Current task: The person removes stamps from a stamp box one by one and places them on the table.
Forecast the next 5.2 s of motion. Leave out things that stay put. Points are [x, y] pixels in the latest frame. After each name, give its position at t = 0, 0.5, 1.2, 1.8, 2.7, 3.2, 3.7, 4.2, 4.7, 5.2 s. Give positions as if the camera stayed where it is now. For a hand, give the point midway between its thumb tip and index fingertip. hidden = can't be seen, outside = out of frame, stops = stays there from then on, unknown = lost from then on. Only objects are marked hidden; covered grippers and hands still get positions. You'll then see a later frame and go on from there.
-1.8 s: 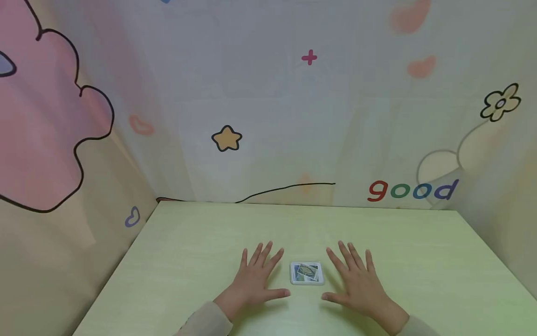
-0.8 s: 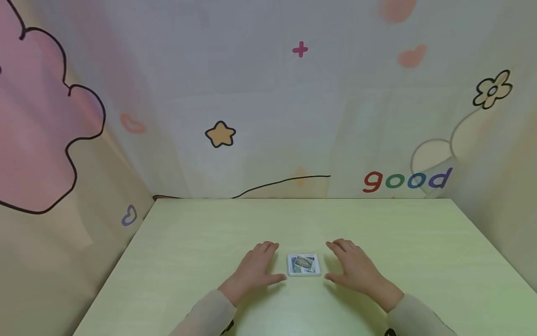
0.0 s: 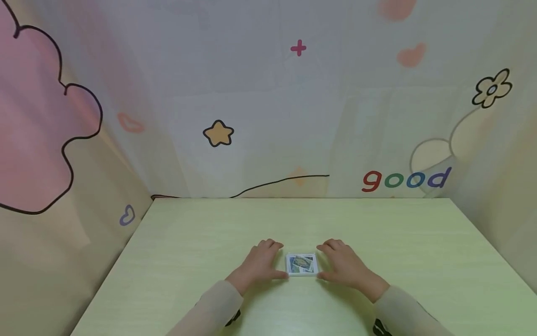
right hand: [317, 255] [315, 257] [311, 258] [312, 259] [315, 255] [312, 255] [304, 259] stops

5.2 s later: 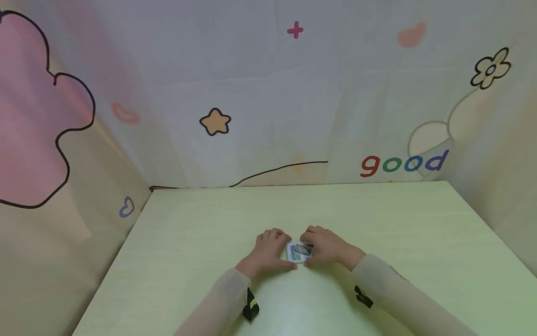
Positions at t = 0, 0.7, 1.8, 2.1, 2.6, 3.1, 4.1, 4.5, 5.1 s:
clear plastic box lid: [302, 251] [301, 251] [300, 251] [300, 251] [300, 251] [300, 251] [303, 249] [307, 248] [317, 243]
right hand: [303, 248] [303, 248] [293, 247] [293, 247] [293, 247] [294, 247] [296, 244] [300, 242] [310, 238]

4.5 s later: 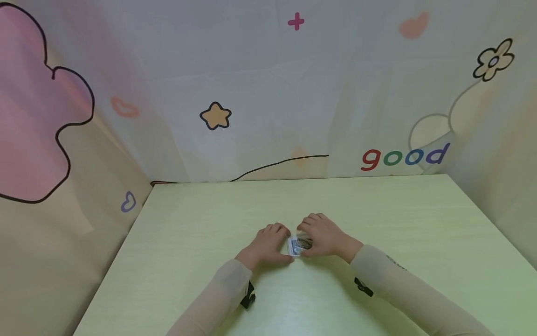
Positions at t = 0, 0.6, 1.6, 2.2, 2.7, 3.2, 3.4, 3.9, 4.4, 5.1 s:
clear plastic box lid: [308, 242] [318, 237] [336, 237] [344, 241] [345, 242] [345, 242] [345, 242] [345, 242] hidden hidden
right hand: [301, 236] [311, 232] [328, 230] [337, 236] [337, 239] [336, 238] [335, 237] [333, 228] [319, 224] [307, 234]

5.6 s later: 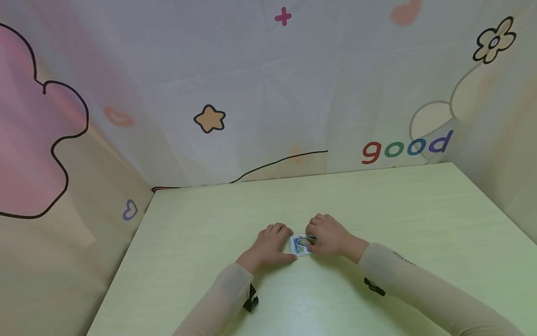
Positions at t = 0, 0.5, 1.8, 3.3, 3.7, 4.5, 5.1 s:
dark stamp with a yellowish oval picture: [306, 241] [306, 241] [308, 241] [308, 240] [316, 232] [328, 239] [330, 256]
right hand: [309, 237] [308, 237] [308, 236] [309, 229] [316, 221] [328, 230] [329, 245]

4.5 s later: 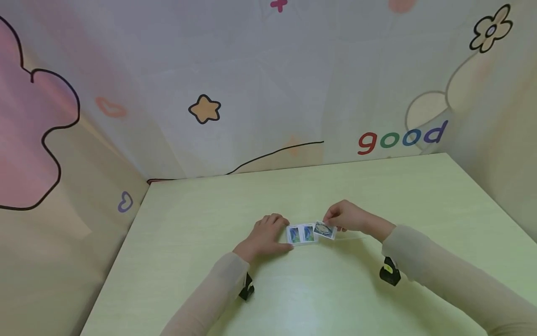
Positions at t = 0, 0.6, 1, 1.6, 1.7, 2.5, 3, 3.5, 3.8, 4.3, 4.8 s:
dark stamp with a yellowish oval picture: [324, 230] [325, 246] [322, 261] [321, 265] stops
right hand: [323, 221] [324, 235] [321, 248] [319, 251] [318, 251] [316, 252] [316, 250] [314, 238] [310, 234] [308, 229] [305, 228]

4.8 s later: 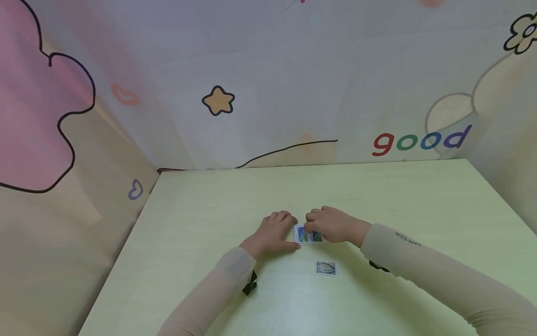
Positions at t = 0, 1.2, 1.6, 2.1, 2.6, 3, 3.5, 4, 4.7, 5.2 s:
right hand: [314, 228] [313, 227] [315, 226] [315, 226] [317, 226] [318, 225] [320, 224] [320, 225] [322, 221] [319, 219]

